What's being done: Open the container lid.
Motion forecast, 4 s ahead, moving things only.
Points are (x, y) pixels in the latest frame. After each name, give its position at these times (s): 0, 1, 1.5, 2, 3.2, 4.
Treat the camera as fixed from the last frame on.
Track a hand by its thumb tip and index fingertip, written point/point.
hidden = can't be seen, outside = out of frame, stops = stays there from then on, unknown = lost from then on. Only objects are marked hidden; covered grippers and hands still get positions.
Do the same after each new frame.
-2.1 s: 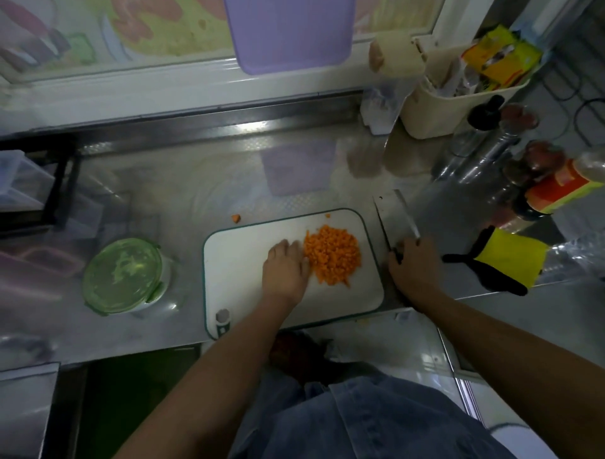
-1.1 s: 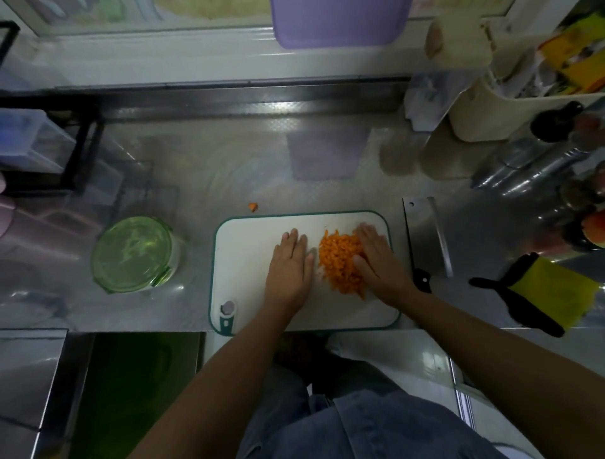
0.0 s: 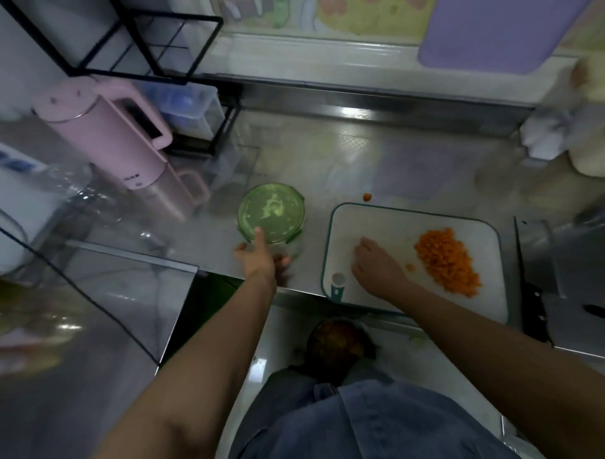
green container lid: (271, 213) (342, 220) (367, 246) (381, 260) (351, 230) (347, 210)
clear round plastic container: (274, 223) (340, 229) (365, 252) (380, 265) (349, 247) (341, 230)
left hand: (258, 228)/(254, 239) (327, 227)/(307, 229) (354, 231)/(350, 226) (372, 253)/(365, 239) (344, 226)/(339, 227) (361, 255)/(329, 204)
right hand: (354, 262)/(358, 255) (359, 232)/(370, 238) (411, 224)/(408, 249) (421, 220)/(414, 246) (381, 261)/(377, 218) (366, 223)/(353, 221)

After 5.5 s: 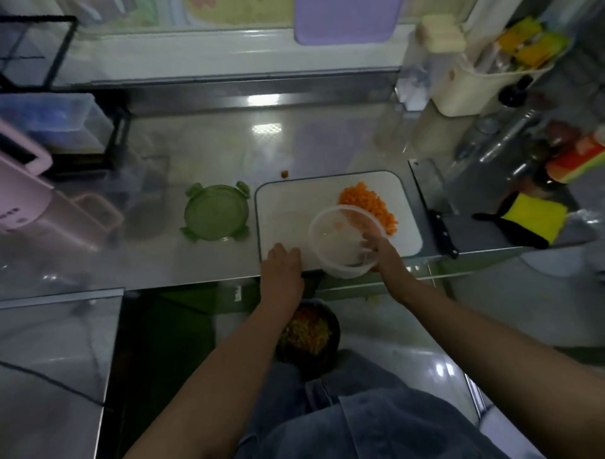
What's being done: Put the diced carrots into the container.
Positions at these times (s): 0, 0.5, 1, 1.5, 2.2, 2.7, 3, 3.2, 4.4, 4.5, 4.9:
diced carrots: (369, 205) (369, 205) (369, 205) (369, 205) (370, 222) (366, 221) (371, 224) (371, 225) (359, 224) (357, 222) (354, 226)
clear round plastic container: (346, 241) (330, 260) (324, 278) (340, 327) (374, 303) (376, 303) (377, 302) (380, 302) (374, 302) stops
left hand: (297, 274)/(294, 258) (282, 265)/(287, 255) (276, 259)/(280, 274) (319, 309)/(318, 315) (353, 300)/(357, 309) (356, 300)/(358, 309) (355, 297)/(360, 307) (356, 293)/(362, 304) (352, 290)/(350, 302) stops
right hand: (370, 235)/(361, 237) (359, 249)/(344, 248) (354, 269)/(335, 260) (356, 290)/(356, 300) (387, 240)/(380, 223) (384, 248)/(378, 226) (387, 260)/(375, 245) (389, 255)/(377, 241) (366, 229)/(356, 210) (360, 231)/(351, 212) (355, 225)/(347, 211)

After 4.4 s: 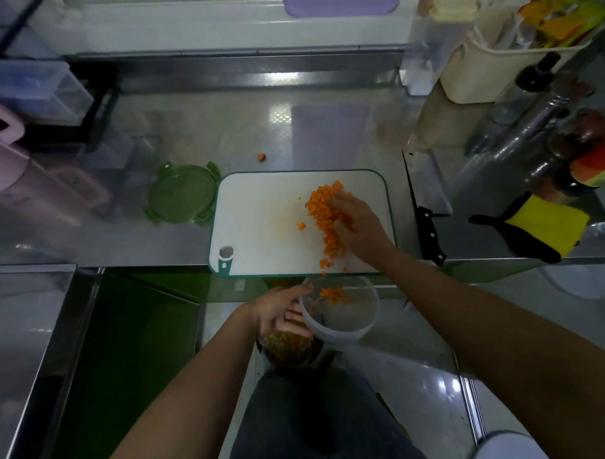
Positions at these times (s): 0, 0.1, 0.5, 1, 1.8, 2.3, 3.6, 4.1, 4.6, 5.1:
diced carrots: (326, 216) (326, 214) (323, 219) (324, 214) (315, 220) (312, 225) (315, 295) (307, 296) stops
clear round plastic container: (339, 306) (339, 305) (336, 306) (332, 311) (328, 307) (328, 307) (325, 312) (307, 308) stops
left hand: (314, 289)/(315, 303) (314, 289)/(315, 303) (311, 287)/(315, 302) (309, 284)/(312, 300) (304, 283)/(308, 299) (303, 284)/(308, 294) (305, 287)/(310, 300) (281, 285)/(289, 298) stops
right hand: (338, 223)/(329, 201) (332, 225)/(325, 203) (328, 217)/(320, 201) (329, 262)/(317, 259) (330, 202)/(323, 185) (327, 209)/(318, 197) (321, 280)/(307, 264) (303, 207)/(300, 186) (299, 256)/(290, 245) (300, 261)/(287, 254)

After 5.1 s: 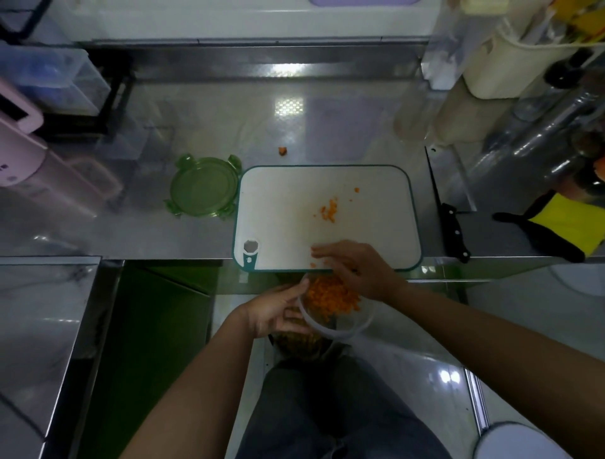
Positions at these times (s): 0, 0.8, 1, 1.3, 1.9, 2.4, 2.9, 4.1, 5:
diced carrots: (331, 295) (322, 300) (332, 299) (321, 297) (308, 297) (310, 298) (335, 296) (335, 295) (330, 299)
clear round plastic container: (336, 305) (334, 310) (339, 309) (329, 310) (315, 309) (317, 310) (342, 304) (342, 306) (337, 310)
left hand: (311, 281)/(317, 291) (313, 280)/(320, 292) (314, 279)/(321, 292) (309, 281)/(315, 292) (295, 282)/(303, 293) (297, 283)/(304, 294) (318, 287)/(322, 298) (320, 293)/(323, 298) (319, 293)/(321, 297)
right hand: (328, 257)/(315, 250) (331, 296)/(312, 271) (337, 269)/(323, 247) (328, 292)/(316, 267) (310, 280)/(296, 263) (317, 287)/(305, 271) (350, 231)/(340, 223) (345, 272)/(325, 265) (344, 285)/(326, 276)

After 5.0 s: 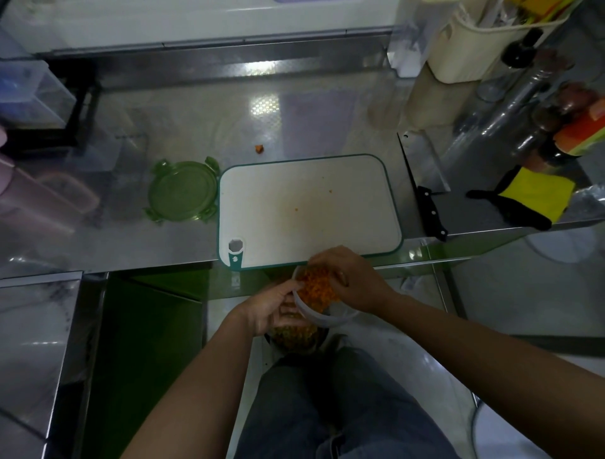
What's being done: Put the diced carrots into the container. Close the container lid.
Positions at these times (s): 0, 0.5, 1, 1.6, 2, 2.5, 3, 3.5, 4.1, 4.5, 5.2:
diced carrots: (318, 289) (339, 309) (317, 218) (267, 201) (261, 197) stops
green container lid: (183, 191) (183, 191) (183, 191) (183, 191) (188, 193) (176, 155) (252, 155) (267, 202) (263, 207) stops
clear round plastic container: (325, 297) (345, 315) (312, 224) (258, 202) stops
left hand: (307, 284)/(310, 288) (317, 294)/(320, 297) (259, 211)/(278, 225) (174, 215)/(176, 226) (164, 213)/(144, 216) (150, 151)/(151, 162) (206, 141)/(209, 165) (233, 187)/(221, 199) (254, 182)/(241, 149) (252, 183)/(243, 155) (240, 197)/(223, 179)
right hand: (330, 274)/(312, 267) (358, 267)/(354, 266) (335, 249)/(333, 232) (285, 193)/(296, 199) (261, 187)/(272, 162) (192, 208)/(181, 161) (281, 134)/(280, 134) (279, 181)/(299, 179) (259, 185)/(261, 159) (261, 192)/(264, 169) (258, 190)/(247, 164)

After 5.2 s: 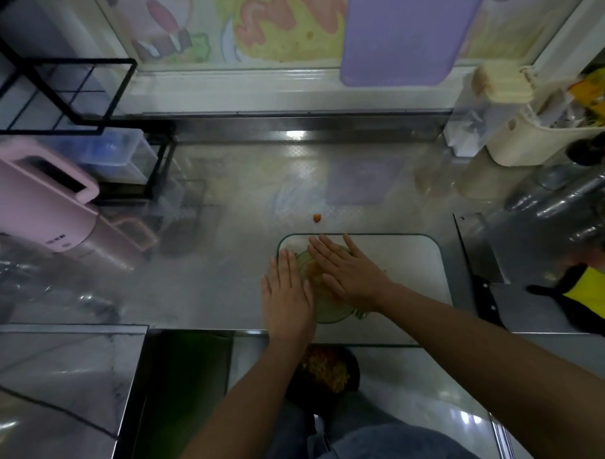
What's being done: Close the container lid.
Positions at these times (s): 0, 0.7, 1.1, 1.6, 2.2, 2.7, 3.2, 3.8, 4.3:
left hand: (305, 278)/(288, 254) (319, 261)/(310, 234) (307, 266)/(287, 243) (307, 263)/(292, 256) (310, 262)/(296, 260) (310, 262)/(296, 256) (309, 260)/(296, 253) (308, 292)/(286, 324) (305, 297)/(302, 312)
right hand: (322, 272)/(312, 243) (334, 274)/(348, 250) (344, 262)/(358, 234) (327, 258)/(343, 238) (328, 259)/(341, 251) (342, 284)/(362, 252) (357, 327)/(333, 285) (349, 313)/(317, 272) (349, 312)/(317, 274)

